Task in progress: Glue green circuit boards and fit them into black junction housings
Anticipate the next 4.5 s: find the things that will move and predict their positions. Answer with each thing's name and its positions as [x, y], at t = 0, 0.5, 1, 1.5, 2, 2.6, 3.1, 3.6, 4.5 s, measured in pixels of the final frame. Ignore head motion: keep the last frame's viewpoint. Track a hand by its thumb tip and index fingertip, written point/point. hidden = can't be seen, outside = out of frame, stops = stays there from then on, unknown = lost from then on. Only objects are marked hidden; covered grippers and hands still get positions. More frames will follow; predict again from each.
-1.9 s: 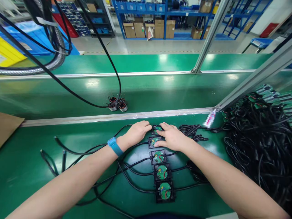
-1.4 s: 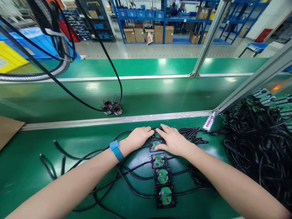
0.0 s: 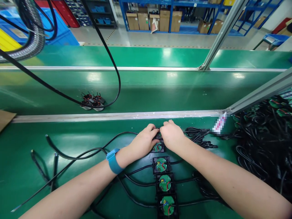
black junction housing with green board and cables: [159, 135] [159, 135] [161, 134] [163, 133] [163, 133] [164, 135] [166, 135] [161, 133] [163, 134]
left hand: [158, 140]/[160, 135] [158, 140]/[159, 136] [158, 141]/[162, 134] [158, 141]/[161, 134] [158, 141]/[162, 134] [156, 140]/[163, 133] [161, 137]/[165, 130] stops
right hand: [162, 136]/[162, 135] [163, 136]/[162, 135] [165, 135]/[165, 136] [165, 151]/[158, 136] [169, 154]/[159, 135] [171, 160]/[164, 133] [172, 136]/[170, 128] [162, 135]/[167, 132] [165, 136]/[170, 135]

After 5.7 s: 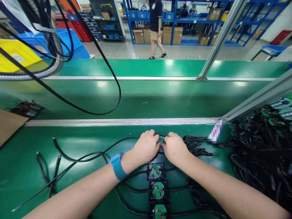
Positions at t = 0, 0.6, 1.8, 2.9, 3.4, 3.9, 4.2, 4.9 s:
black junction housing with green board and cables: [161, 141] [153, 145] [156, 142] [162, 146] [164, 146] [165, 153] [165, 153] [161, 154]
left hand: [158, 144]/[157, 142] [157, 143]/[159, 143] [158, 148]/[158, 143] [161, 150]/[164, 139] [155, 143]/[154, 146] [156, 143]/[155, 147] [156, 146]/[156, 150] [156, 145]/[155, 150]
right hand: [164, 143]/[165, 146] [164, 142]/[164, 142] [165, 147]/[166, 146] [169, 143]/[172, 146] [160, 149]/[162, 140] [161, 149]/[163, 142] [162, 149]/[165, 143] [161, 145]/[165, 145]

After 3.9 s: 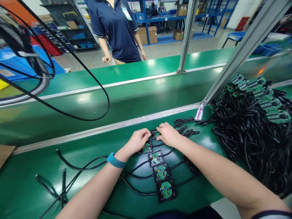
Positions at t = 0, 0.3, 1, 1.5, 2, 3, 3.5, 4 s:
black junction housing with green board and cables: [156, 134] [156, 134] [155, 135] [153, 138] [152, 136] [145, 127] stops
left hand: [151, 134]/[151, 137] [151, 135]/[152, 140] [151, 136]/[151, 139] [149, 138]/[151, 141] [150, 135]/[152, 137] [139, 149]/[138, 140] [146, 149]/[147, 139] [145, 147]/[147, 137]
right hand: [157, 138]/[157, 132] [158, 138]/[159, 133] [156, 135]/[159, 134] [158, 136]/[160, 133] [156, 136]/[158, 132] [171, 132]/[177, 137] [178, 138]/[176, 139] [171, 134]/[169, 132]

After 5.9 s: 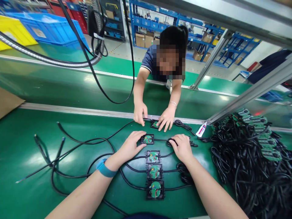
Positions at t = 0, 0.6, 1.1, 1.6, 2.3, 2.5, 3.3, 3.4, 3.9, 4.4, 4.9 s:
right hand: [170, 140]/[171, 139] [170, 140]/[171, 140] [170, 140]/[171, 140] [170, 141]/[171, 140] [169, 140]/[170, 141] [170, 140]/[172, 140] [169, 143]/[169, 140] [169, 143]/[169, 139] [169, 142]/[168, 140] [167, 142]/[165, 139] [159, 143]/[156, 137]

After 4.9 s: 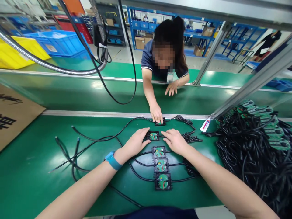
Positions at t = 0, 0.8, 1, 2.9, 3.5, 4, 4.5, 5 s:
black junction housing with green board and cables: [160, 122] [160, 122] [160, 122] [157, 108] [163, 103] [159, 98] [137, 104] [137, 104]
black junction housing with green board and cables: [153, 136] [154, 136] [154, 136] [159, 110] [162, 104] [159, 99] [138, 105] [138, 105]
black junction housing with green board and cables: [159, 152] [159, 152] [159, 152] [159, 152] [159, 152] [159, 152] [158, 145] [161, 141]
left hand: [150, 140]/[151, 129] [133, 153]/[133, 129] [135, 153]/[134, 133] [109, 118]/[108, 127] [121, 102]/[115, 102] [130, 100]/[124, 96] [150, 155]/[149, 141] [154, 190]/[152, 167]
right hand: [164, 138]/[160, 134] [178, 146]/[178, 128] [175, 139]/[175, 133] [176, 109]/[173, 109] [176, 103]/[175, 104] [170, 103]/[173, 100] [155, 151]/[159, 140] [158, 149]/[162, 142]

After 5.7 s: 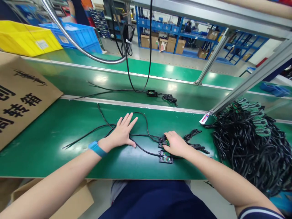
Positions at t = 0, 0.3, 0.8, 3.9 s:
black junction housing with green board and cables: [164, 140] [164, 142] [166, 150] outside
black junction housing with green board and cables: [163, 144] [164, 149] [165, 154] outside
left hand: [137, 145]/[137, 118] [136, 140]/[134, 118] [131, 134]/[127, 116] unknown
right hand: [165, 144]/[164, 134] [163, 147]/[162, 133] [166, 155]/[161, 140] unknown

